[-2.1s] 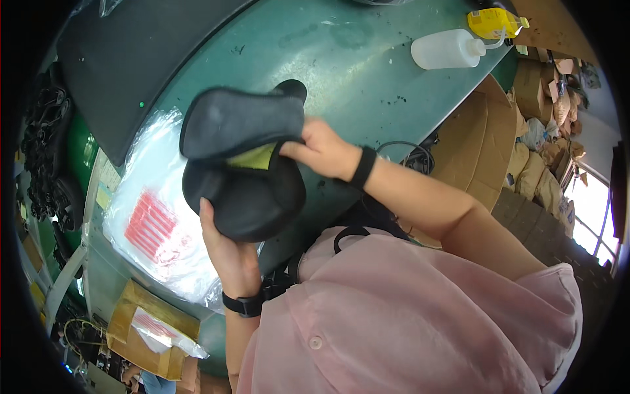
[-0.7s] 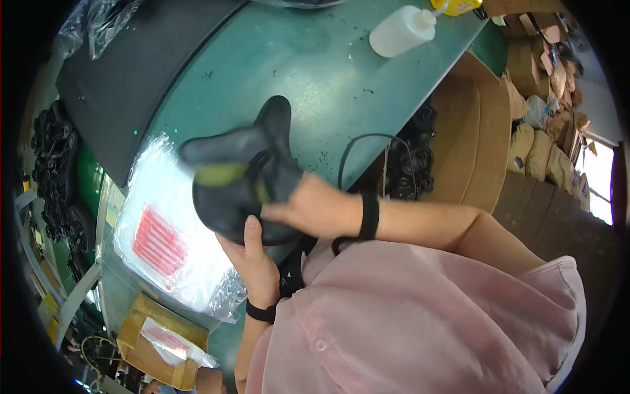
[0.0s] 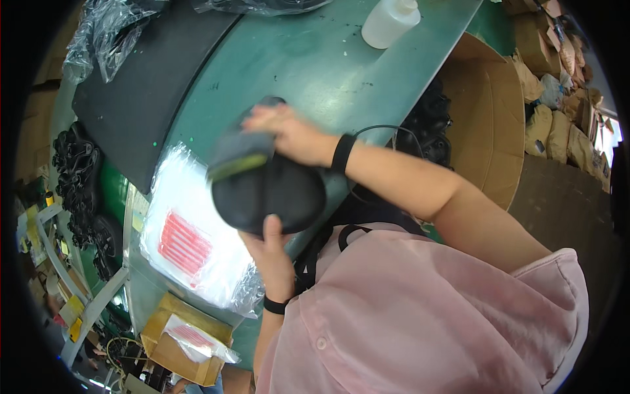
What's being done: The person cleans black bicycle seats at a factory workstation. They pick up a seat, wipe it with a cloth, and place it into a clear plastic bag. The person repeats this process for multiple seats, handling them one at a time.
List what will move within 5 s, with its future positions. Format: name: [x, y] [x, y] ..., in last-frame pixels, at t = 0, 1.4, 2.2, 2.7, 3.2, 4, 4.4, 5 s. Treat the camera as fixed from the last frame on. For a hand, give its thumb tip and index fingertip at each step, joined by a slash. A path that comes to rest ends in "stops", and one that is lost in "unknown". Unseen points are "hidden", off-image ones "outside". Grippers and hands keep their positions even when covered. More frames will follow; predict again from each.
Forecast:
black bicycle seat: [268, 182] [262, 174] [259, 181] [253, 177] [253, 183] [258, 281] [243, 188] [294, 131]
gray and green cloth: [241, 153] [256, 95] [256, 122] [271, 71] [292, 49] [294, 57] stops
left hand: [272, 215]/[252, 207] [256, 197]/[242, 186] [255, 196]/[238, 186] [238, 204]/[229, 191] [242, 215]/[242, 199] [224, 287]/[209, 296] [215, 231]/[190, 231] [239, 183]/[221, 185]
right hand: [267, 140]/[248, 129] [284, 115]/[291, 110] [282, 154]/[289, 147] [285, 70]/[298, 72] [305, 43]/[308, 46] [327, 261]/[305, 250] [315, 219]/[283, 183] [333, 157]/[321, 151]

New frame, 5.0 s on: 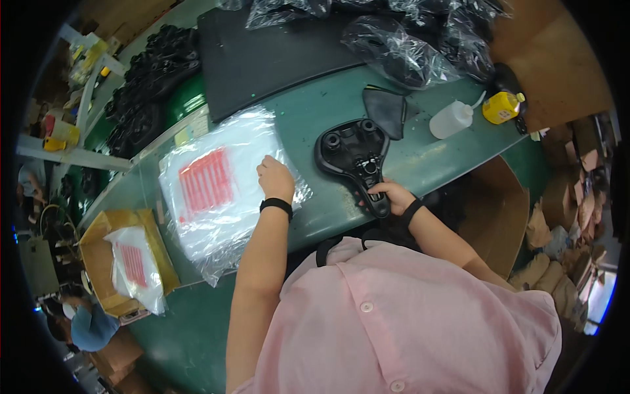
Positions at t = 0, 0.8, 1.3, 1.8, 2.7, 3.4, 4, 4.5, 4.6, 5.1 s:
black bicycle seat: [354, 158] [301, 127] [245, 140] [243, 149] [235, 188] [249, 155] [268, 89] hidden hidden hidden
clear plastic bag with red print: [226, 182] [225, 183] [218, 184] [217, 182] [214, 179] [246, 150] [279, 97] hidden hidden hidden
left hand: [285, 171]/[272, 162] [247, 177]/[240, 186] [229, 188]/[228, 189] [198, 193]/[200, 193] [187, 189]/[191, 184] [331, 180]/[327, 178] [327, 189]/[329, 183] [132, 156]/[143, 157] [146, 131]/[156, 134] [147, 138]/[156, 143]
right hand: [371, 191]/[363, 184] [337, 166]/[321, 149] [266, 164]/[256, 162] [264, 178]/[256, 170] [279, 186]/[261, 172] [292, 173]/[285, 167] [309, 123]/[316, 91] outside [307, 39]/[305, 36] [288, 113]/[278, 84]

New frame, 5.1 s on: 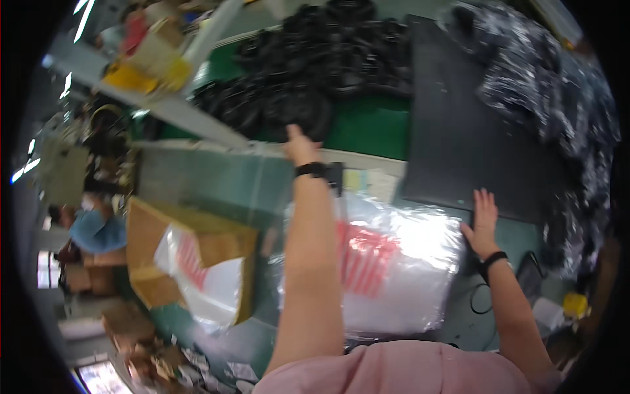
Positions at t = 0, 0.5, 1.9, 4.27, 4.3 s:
black bicycle seat: [298, 113] [311, 103] [487, 381] [480, 377] [478, 380]
left hand: [291, 123]/[295, 131] [300, 119]/[283, 134] [469, 378]/[503, 357] [428, 349]/[417, 284] [422, 354]/[423, 286]
right hand: [463, 226]/[478, 192] [461, 228]/[482, 197] [497, 333]/[449, 364] [483, 339]/[450, 363] [479, 344]/[446, 368]

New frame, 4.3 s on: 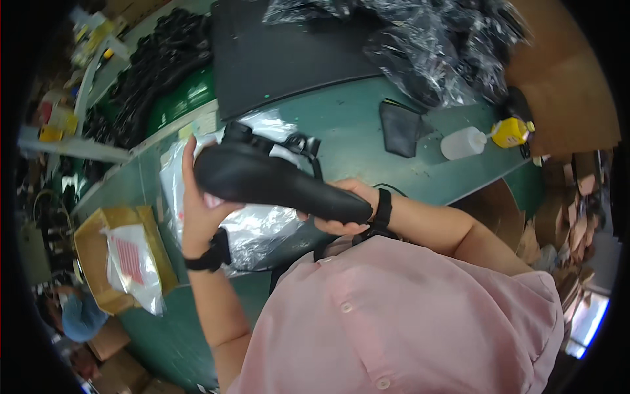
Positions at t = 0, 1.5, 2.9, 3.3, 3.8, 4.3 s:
gray and green cloth: [402, 127] [333, 184] [349, 161] [341, 166] [344, 164] [443, 191]
black bicycle seat: [271, 179] [314, 221] [330, 219] stops
left hand: [246, 206]/[192, 144] [317, 246]/[281, 228] [341, 244]/[309, 223] stops
right hand: [323, 177]/[304, 218] [340, 196]/[338, 185] [354, 166]/[351, 152] [348, 174]/[345, 164] [348, 168]/[344, 158] [449, 198]/[445, 188]

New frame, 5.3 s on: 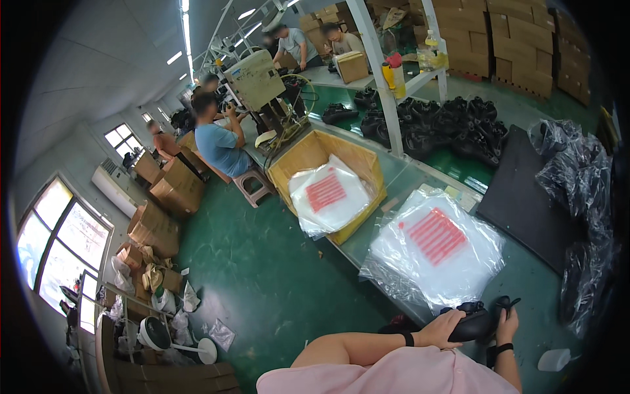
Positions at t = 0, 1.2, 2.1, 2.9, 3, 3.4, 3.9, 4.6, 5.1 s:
gray and green cloth: [503, 306] [503, 307] [497, 298] [502, 301] [486, 305] [503, 308] [501, 305] [499, 303] [506, 305]
black bicycle seat: [472, 324] [473, 327] [448, 311] [457, 315] [457, 325] [472, 326] stops
left hand: [459, 343]/[464, 314] [459, 344]/[463, 317] [423, 328]/[433, 297] [431, 330]/[439, 301] [436, 343]/[441, 313] [452, 345]/[462, 321] stops
right hand: [504, 311]/[510, 306] [504, 310]/[508, 305] [489, 301]/[494, 299] [497, 300]/[500, 295] [479, 308]/[485, 301] [503, 313]/[509, 306] [503, 311]/[508, 305] [496, 310]/[501, 302] [511, 308]/[516, 302]

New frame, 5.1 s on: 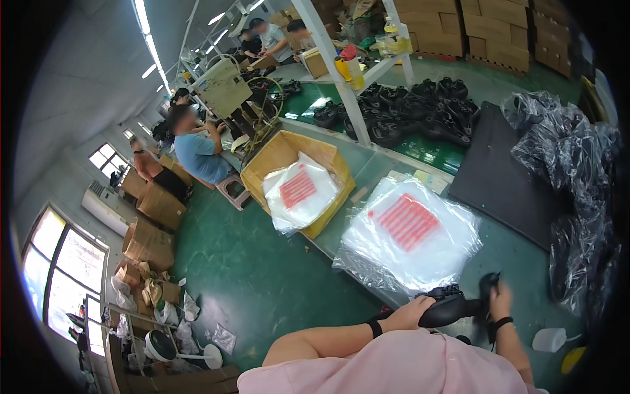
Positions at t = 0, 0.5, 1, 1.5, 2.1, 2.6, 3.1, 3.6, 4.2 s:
gray and green cloth: [489, 286] [526, 253] stops
black bicycle seat: [449, 308] [453, 298] [486, 266] [488, 271] [483, 245] [416, 249] [451, 230] [603, 179] [574, 150]
clear plastic bag with red print: [409, 233] [409, 233] [409, 233] [410, 237] [414, 234] [421, 220] [460, 228] [602, 179] [574, 147]
left hand: [431, 329]/[435, 303] [422, 316]/[436, 277] [438, 232]/[439, 212] [434, 267]/[435, 261] [427, 243]/[426, 244] [408, 218]/[410, 218] [481, 307]/[488, 304] [424, 194]/[426, 192] [440, 143]/[441, 135]
right hand: [496, 288]/[500, 282] [505, 281]/[479, 302] [488, 309]/[498, 287] [477, 299]/[484, 294] [472, 282]/[475, 270] [435, 276]/[442, 256] [447, 258]/[453, 249] [593, 183]/[592, 187] [492, 221]/[493, 218]

